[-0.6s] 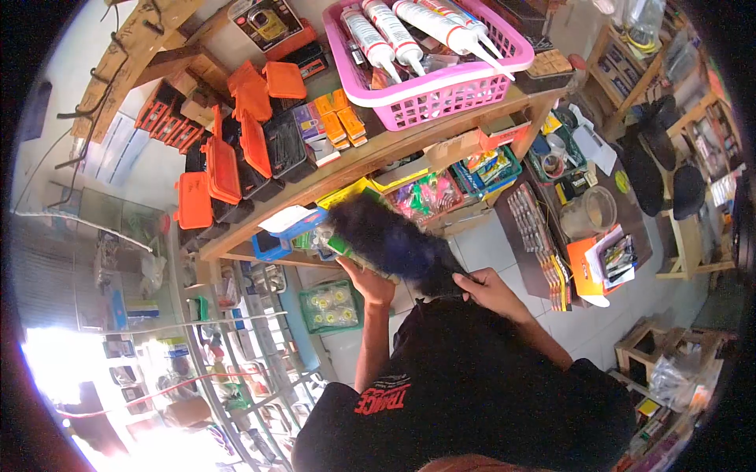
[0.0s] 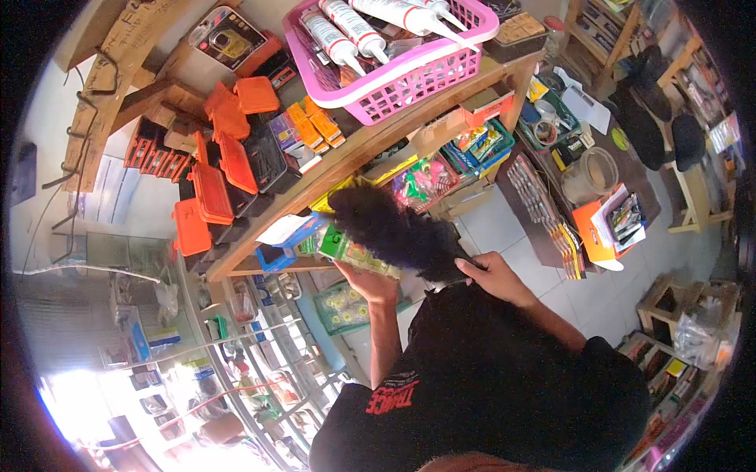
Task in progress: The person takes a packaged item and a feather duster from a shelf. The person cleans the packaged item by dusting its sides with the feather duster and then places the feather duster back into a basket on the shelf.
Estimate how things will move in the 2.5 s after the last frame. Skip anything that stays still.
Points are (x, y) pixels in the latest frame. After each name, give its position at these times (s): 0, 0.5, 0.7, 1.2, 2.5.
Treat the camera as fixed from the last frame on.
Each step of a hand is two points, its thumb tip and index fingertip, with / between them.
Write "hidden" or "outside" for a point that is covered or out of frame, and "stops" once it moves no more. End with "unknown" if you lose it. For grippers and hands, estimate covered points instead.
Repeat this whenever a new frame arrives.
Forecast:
black feather duster: (402, 232) (402, 243) (410, 232) (406, 246) outside
green and clear plastic packet: (359, 255) (344, 259) (349, 251) (346, 261) (382, 242)
left hand: (340, 257)/(353, 228) (334, 257)/(346, 234) (334, 256)/(345, 236) (334, 257)/(342, 238) (356, 255)/(374, 229)
right hand: (459, 270)/(470, 283) (470, 269)/(479, 279) (473, 267)/(483, 277) (472, 273)/(483, 282) (331, 35)/(348, 1)

